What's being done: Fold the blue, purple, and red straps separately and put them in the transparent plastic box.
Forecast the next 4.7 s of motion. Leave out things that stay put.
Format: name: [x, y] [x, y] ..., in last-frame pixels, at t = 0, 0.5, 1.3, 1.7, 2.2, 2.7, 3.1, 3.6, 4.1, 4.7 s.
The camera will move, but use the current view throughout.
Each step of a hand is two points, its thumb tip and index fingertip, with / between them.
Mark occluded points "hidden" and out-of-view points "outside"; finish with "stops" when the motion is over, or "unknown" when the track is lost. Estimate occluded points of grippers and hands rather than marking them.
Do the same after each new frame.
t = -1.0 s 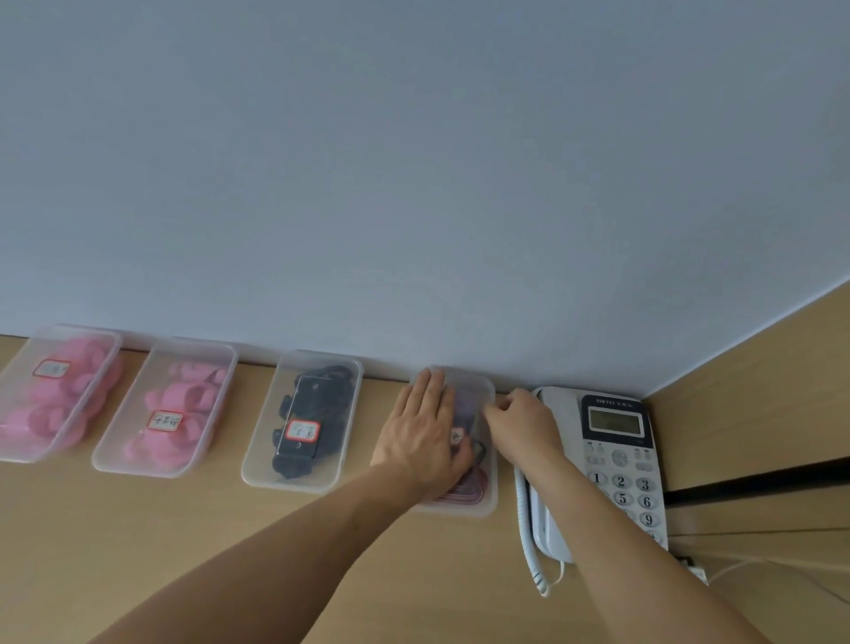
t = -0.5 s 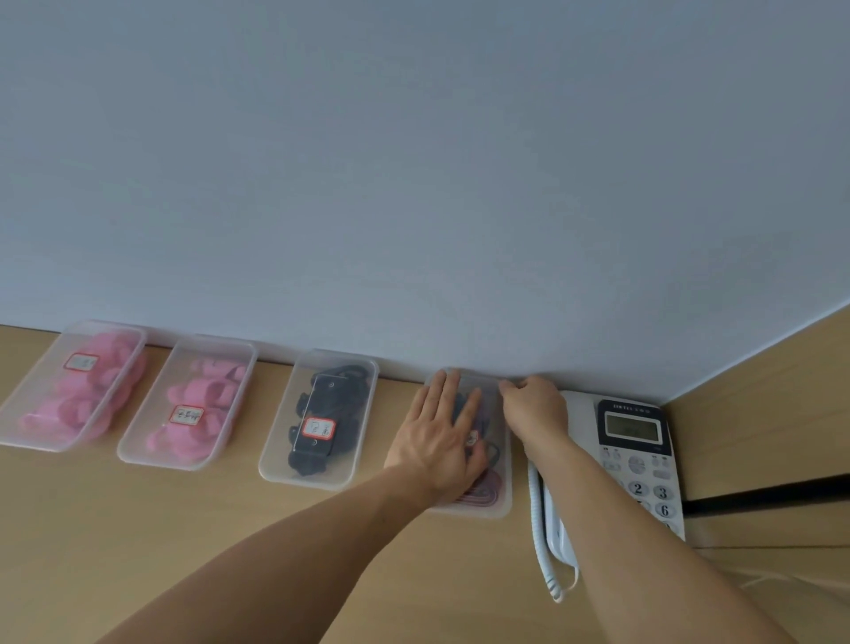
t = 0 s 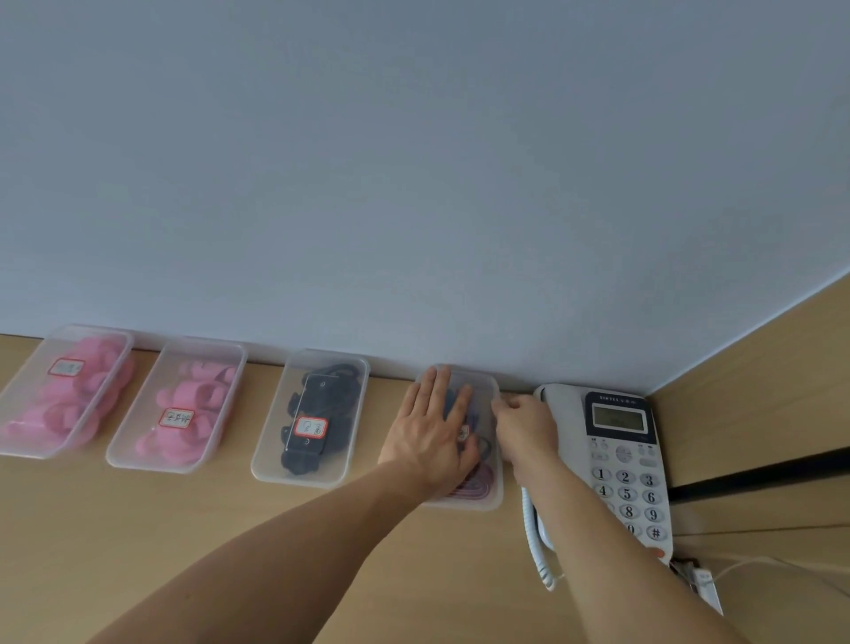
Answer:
left hand: [473, 429]/[465, 379] [474, 430]/[464, 379] [477, 435]/[455, 377] [475, 432]/[454, 375] [479, 432]/[455, 372] [478, 428]/[481, 389] [486, 441]/[482, 390] [481, 439]/[480, 393] [472, 430]/[470, 385] [473, 429]/[472, 385]
right hand: [497, 398]/[496, 414] [496, 415]/[497, 434] [490, 379]/[487, 384] [490, 384]/[484, 408] [504, 429]/[498, 458] [498, 448]/[492, 463] [497, 467]/[491, 475] [487, 479]/[490, 479] [445, 499]/[481, 488] [493, 476]/[487, 480]

